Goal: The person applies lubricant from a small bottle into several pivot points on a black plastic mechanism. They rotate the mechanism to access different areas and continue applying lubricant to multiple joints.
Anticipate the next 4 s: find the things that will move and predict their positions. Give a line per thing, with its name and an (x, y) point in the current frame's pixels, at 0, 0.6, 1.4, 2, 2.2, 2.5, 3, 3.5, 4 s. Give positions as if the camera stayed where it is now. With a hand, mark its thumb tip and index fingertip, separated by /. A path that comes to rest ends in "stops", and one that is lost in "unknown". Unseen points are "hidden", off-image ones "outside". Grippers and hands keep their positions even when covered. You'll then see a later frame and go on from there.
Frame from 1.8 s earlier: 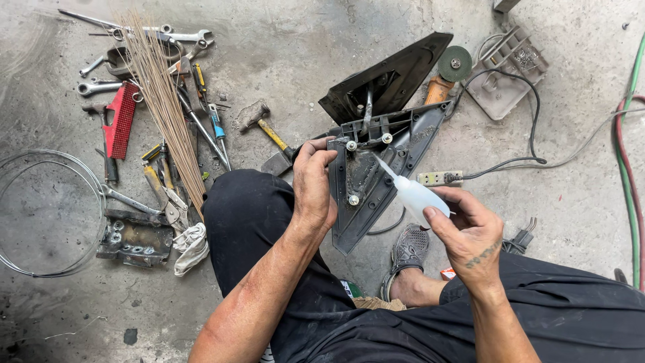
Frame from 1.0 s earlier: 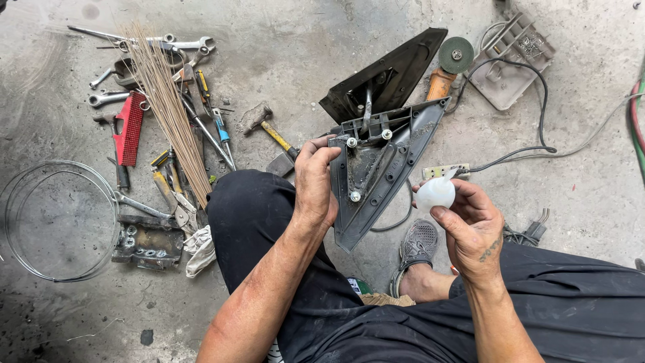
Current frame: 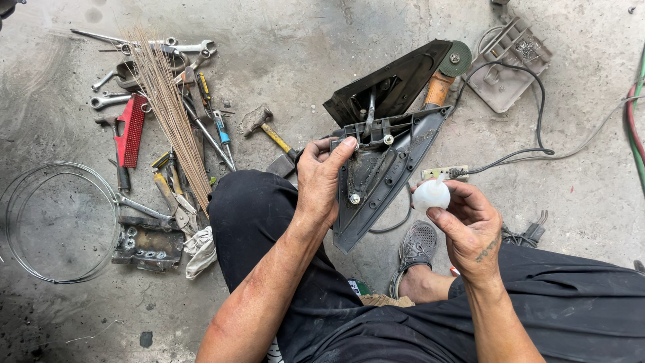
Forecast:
black plastic car side mirror assembly: (373, 140) (374, 136) (372, 137) (328, 141) (313, 137) (311, 137) (318, 127) (320, 118) (347, 122)
small white squeeze bottle with nozzle: (431, 196) (439, 193) (447, 175) (388, 168) (371, 150) hidden hidden hidden hidden
left hand: (349, 143)/(341, 139) (335, 141)/(342, 137) (334, 148)/(334, 133) (297, 155)/(296, 136) (287, 152)/(283, 134) (286, 153)/(279, 136) (290, 156)/(284, 135) (298, 161)/(296, 135) (318, 191)/(319, 140)
right hand: (432, 213)/(439, 186) (439, 210)/(448, 182) (444, 184)/(455, 167) (382, 164)/(390, 153) (369, 148)/(374, 137) (364, 140)/(367, 130) (389, 157)/(384, 157) (376, 177)/(366, 154) (430, 186)/(412, 162)

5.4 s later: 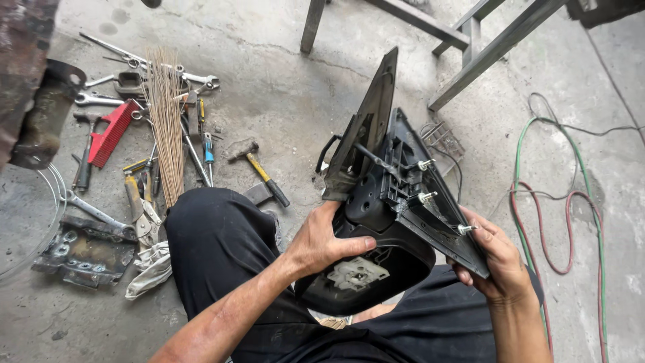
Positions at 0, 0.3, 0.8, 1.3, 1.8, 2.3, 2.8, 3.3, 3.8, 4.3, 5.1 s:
black plastic car side mirror assembly: (388, 197) (372, 195) (347, 205) (338, 226) (353, 228) (352, 233) (344, 233) (341, 234) (327, 220) (292, 221) (287, 222)
left hand: (371, 245)/(359, 197) (368, 257)/(356, 224) (369, 269)/(332, 217) (243, 227)/(251, 220) (330, 171)/(333, 154) (309, 161)/(337, 167) (294, 175)/(311, 163) (286, 181)/(313, 168) (285, 144)/(321, 161) (254, 148)/(284, 164) (259, 146)/(283, 166)
right hand: (480, 226)/(448, 210) (496, 210)/(464, 198) (391, 230)/(375, 217) (378, 232)/(363, 223) (374, 237)/(361, 227) (363, 240)/(349, 235) (362, 231)/(351, 227) (365, 234)/(351, 233) (341, 235)/(331, 235) (329, 244)/(315, 241) (320, 261)/(306, 260)

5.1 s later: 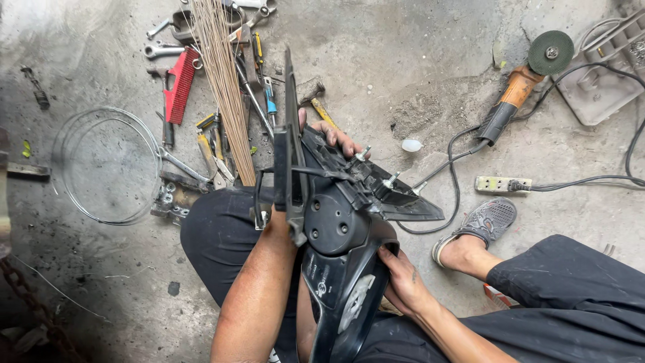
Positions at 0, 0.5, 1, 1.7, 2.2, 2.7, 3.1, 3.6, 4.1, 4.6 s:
black plastic car side mirror assembly: (341, 207) (329, 215) (333, 215) (342, 207) (336, 202) (351, 193) (365, 191) (362, 196) stops
small white squeeze bottle with nozzle: (411, 145) (411, 145) (411, 145) (411, 145) (413, 141) (436, 141) (499, 178) (507, 187) (509, 189) (512, 190)
left hand: (301, 111)/(331, 142) (302, 106)/(336, 143) (305, 115)/(337, 150) (295, 119)/(325, 145) (291, 120)/(319, 142) (308, 109)/(336, 133) (322, 105)/(361, 129) (315, 107)/(354, 120) (317, 105)/(360, 136) (318, 104)/(361, 138)
right hand: (382, 248)/(367, 240) (389, 265)/(379, 250) (387, 262)/(379, 249) (428, 225)/(416, 211) (398, 138)/(411, 114) (423, 136)/(438, 123) (495, 181)/(498, 156) (501, 196)/(493, 167) (503, 199)/(493, 168) (506, 200)/(493, 169)

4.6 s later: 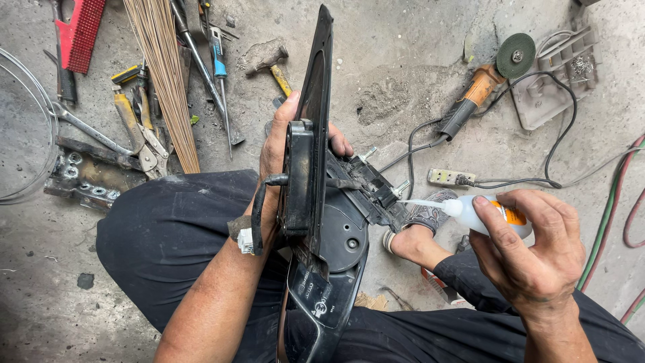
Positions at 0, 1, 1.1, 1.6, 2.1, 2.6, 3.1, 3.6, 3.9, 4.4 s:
black plastic car side mirror assembly: (335, 211) (333, 211) (333, 211) (334, 211) (332, 211) (334, 211) (330, 212) (324, 217) (318, 214) (312, 212)
small white squeeze bottle with nozzle: (486, 215) (488, 215) (488, 215) (488, 215) (486, 215) (484, 215) (481, 216) (465, 218) (460, 220) (456, 217)
left hand: (290, 94)/(337, 140) (288, 96)/(337, 141) (287, 93)/(336, 138) (287, 95)/(337, 138) (288, 94)/(338, 140) (288, 95)/(338, 140) (282, 99)/(320, 136) (275, 103)/(311, 139) stops
right hand: (480, 226)/(479, 199) (482, 226)/(480, 200) (482, 226)/(480, 201) (483, 225)/(481, 200) (481, 225)/(480, 200) (478, 225)/(478, 200) (474, 224)/(474, 201) (460, 226)/(459, 203) (451, 228)/(455, 204) (443, 228)/(452, 203)

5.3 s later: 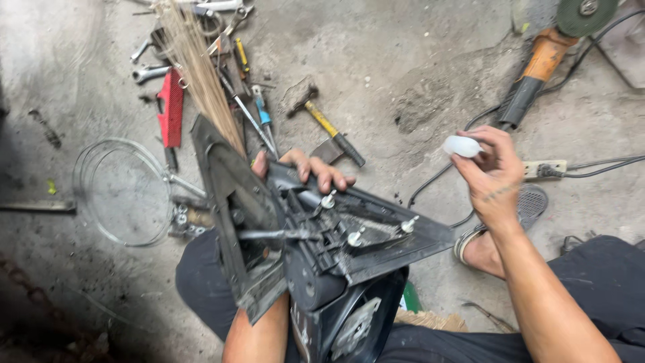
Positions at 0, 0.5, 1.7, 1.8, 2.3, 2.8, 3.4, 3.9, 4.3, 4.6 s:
black plastic car side mirror assembly: (317, 252) (313, 225) (314, 213) (314, 213) (321, 211) (355, 213) (373, 208) stops
small white squeeze bottle with nozzle: (463, 146) (395, 63) stops
left hand: (263, 151)/(302, 180) (257, 142)/(297, 164) (265, 138)/(300, 156) (266, 137)/(301, 156) (281, 129)/(313, 148) (312, 125)/(338, 144) (321, 116)/(360, 127) (328, 110)/(365, 120) (324, 110)/(362, 122) (321, 112)/(361, 121)
right hand: (453, 155)/(470, 135) (382, 55)/(385, 38) (400, 92)/(401, 79) (399, 90)/(401, 77) (403, 91)/(400, 90) (452, 184)/(453, 171) (422, 191)/(424, 183) (418, 196)/(417, 189) (417, 202)/(414, 195) (420, 194)/(420, 189)

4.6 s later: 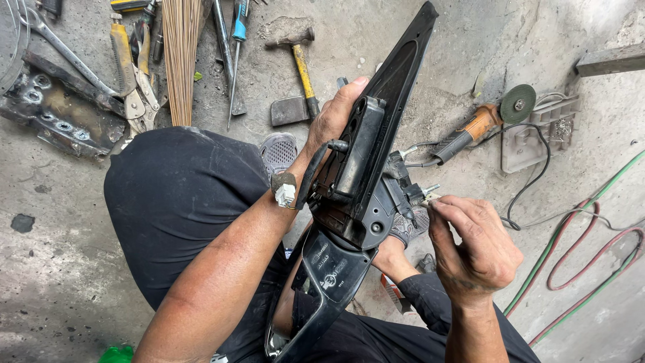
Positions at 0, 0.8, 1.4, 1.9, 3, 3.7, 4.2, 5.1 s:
black plastic car side mirror assembly: (360, 199) (361, 200) (361, 198) (358, 199) (347, 197) (323, 200) (325, 185) (340, 186)
left hand: (356, 78)/(380, 108) (359, 79)/(384, 107) (358, 80)/(381, 106) (358, 80)/(379, 105) (341, 80)/(361, 122) (298, 78)/(329, 124) (292, 61)/(327, 108) (318, 60)/(341, 111)
right hand: (429, 204)/(441, 202) (428, 202)/(439, 201) (424, 208)/(435, 205) (430, 204)/(442, 203) (416, 215)/(432, 203) (404, 148)/(408, 138) (391, 108)/(388, 99) (399, 104)/(400, 99)

